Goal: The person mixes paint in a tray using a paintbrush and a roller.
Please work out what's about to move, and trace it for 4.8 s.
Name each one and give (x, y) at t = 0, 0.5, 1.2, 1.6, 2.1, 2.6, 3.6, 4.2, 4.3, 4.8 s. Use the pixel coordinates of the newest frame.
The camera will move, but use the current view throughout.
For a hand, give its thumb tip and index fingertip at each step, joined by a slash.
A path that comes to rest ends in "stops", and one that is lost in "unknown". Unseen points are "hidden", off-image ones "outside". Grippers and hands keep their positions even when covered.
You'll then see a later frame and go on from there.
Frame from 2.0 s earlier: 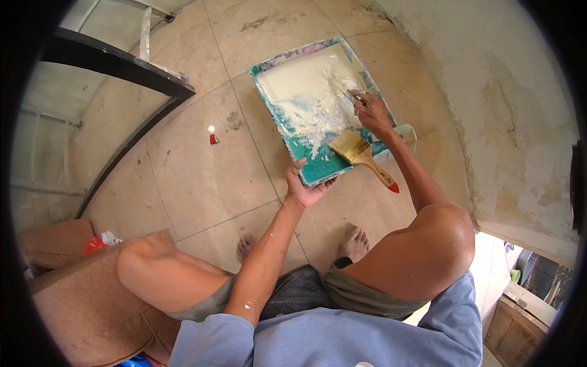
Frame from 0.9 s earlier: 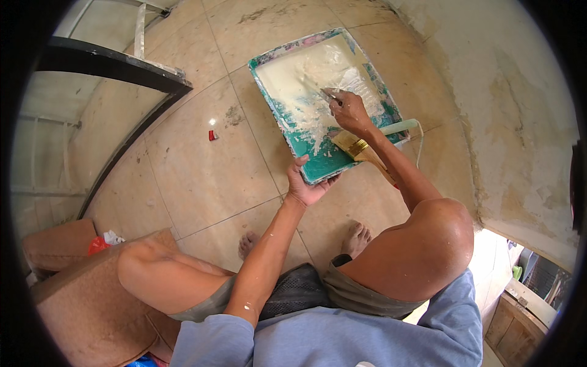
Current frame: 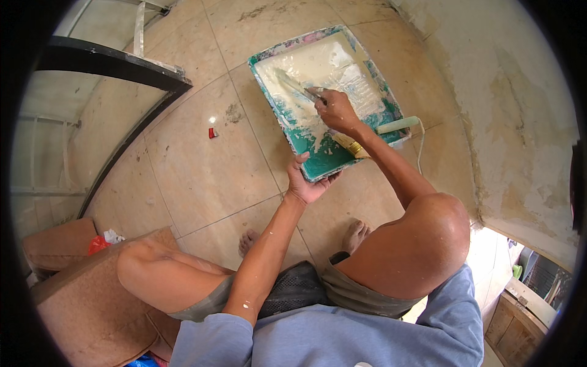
paint-covered stirring stick: (304, 91) (302, 88) (360, 80) (348, 85) (358, 84) (352, 103) (331, 134) (332, 146) stops
wooden paintbrush with red tip: (357, 150) (357, 150) (357, 150) (357, 150) (357, 150) (357, 150) (357, 150) (369, 154) (370, 151) (358, 103)
right hand: (318, 100)/(309, 91) (319, 101)/(311, 90) (369, 94)/(366, 82) (360, 97)/(355, 87) (362, 98)/(359, 85) (376, 124)/(369, 113) (354, 168)/(347, 149) (385, 176)/(386, 157) (389, 169)/(386, 151) (371, 89)/(369, 85)

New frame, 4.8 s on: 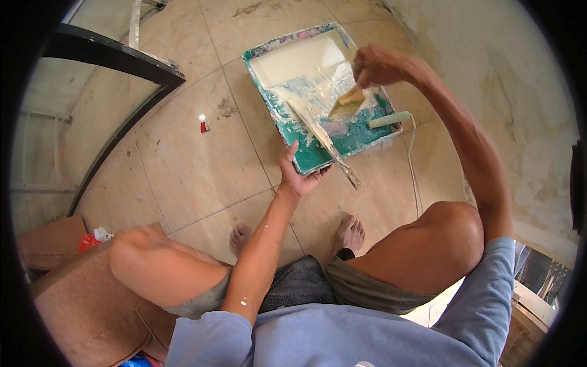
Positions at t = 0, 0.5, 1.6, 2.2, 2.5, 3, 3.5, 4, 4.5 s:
wooden paintbrush with red tip: (353, 95) (345, 54) (331, 76) (310, 65) (344, 45) (347, 27) (351, 17) (355, 99) (377, 98)
right hand: (364, 85)/(362, 82) (357, 47)/(358, 42) (330, 63)/(332, 57) (307, 51)/(309, 43) (349, 37)/(353, 25) (347, 17)/(354, 11) (358, 19)/(364, 12) (365, 112)/(363, 103) (390, 92)/(399, 101)

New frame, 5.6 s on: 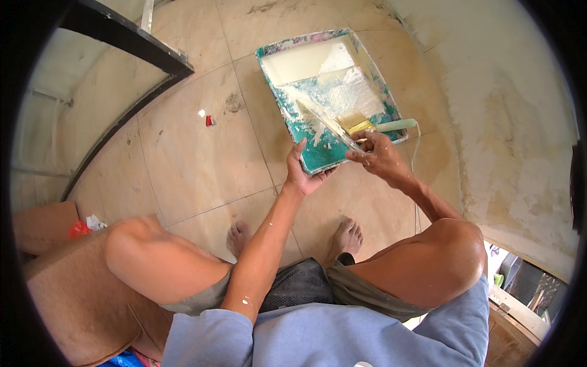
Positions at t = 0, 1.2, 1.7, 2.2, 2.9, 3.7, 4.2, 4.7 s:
paint-covered stirring stick: (334, 128) (312, 90) (325, 91) (309, 86) (304, 88) (307, 91) (324, 86) (347, 80)
right hand: (347, 151)/(351, 144) (325, 100)/(320, 94) (330, 103)/(327, 97) (313, 100)/(309, 93) (311, 96)/(306, 91) (320, 98)/(316, 89) (332, 95)/(330, 87) (353, 93)/(351, 86)

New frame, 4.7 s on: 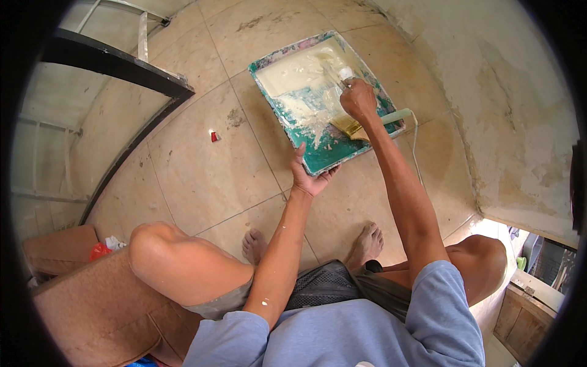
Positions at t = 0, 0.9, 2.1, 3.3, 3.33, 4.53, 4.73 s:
paint-covered stirring stick: (340, 81) (353, 69) (316, 92) (298, 97) (297, 96) (315, 90) (321, 87)
right hand: (347, 92)/(345, 86) (357, 82)/(355, 74) (326, 98)/(321, 91) (310, 102)/(304, 95) (310, 102)/(304, 95) (321, 102)/(315, 95) (329, 98)/(324, 89)

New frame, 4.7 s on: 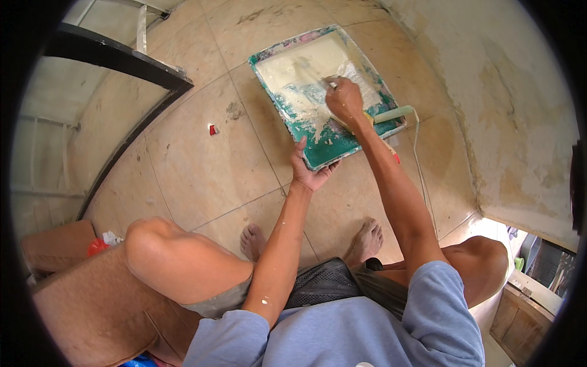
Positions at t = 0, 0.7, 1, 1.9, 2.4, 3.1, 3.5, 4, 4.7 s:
paint-covered stirring stick: (322, 81) (313, 93) (306, 89) (305, 87) (350, 75) (329, 86) (322, 86) (323, 84) (303, 88)
right hand: (330, 92)/(325, 83) (325, 100)/(320, 92) (318, 99)/(317, 97) (318, 94)/(318, 94) (356, 84)/(353, 80) (339, 91)/(337, 85) (330, 95)/(327, 88) (328, 95)/(324, 88) (311, 98)/(306, 91)

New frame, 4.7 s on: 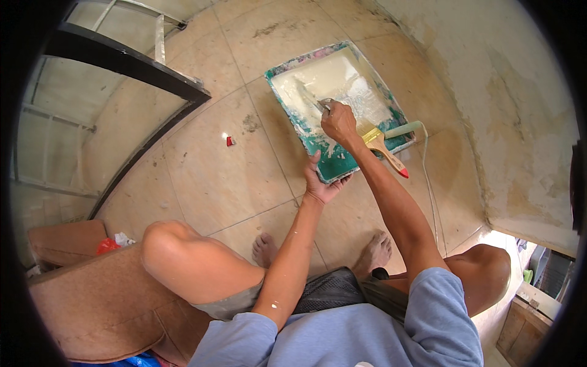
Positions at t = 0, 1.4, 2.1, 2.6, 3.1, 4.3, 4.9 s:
paint-covered stirring stick: (317, 103) (320, 100) (329, 101) (332, 94) (333, 98) (348, 92) (360, 85)
right hand: (325, 112)/(320, 105) (328, 110)/(324, 104) (336, 108)/(331, 102) (341, 106)/(336, 100) (343, 106)/(340, 100) (351, 103)/(348, 97) (363, 98)/(361, 91)

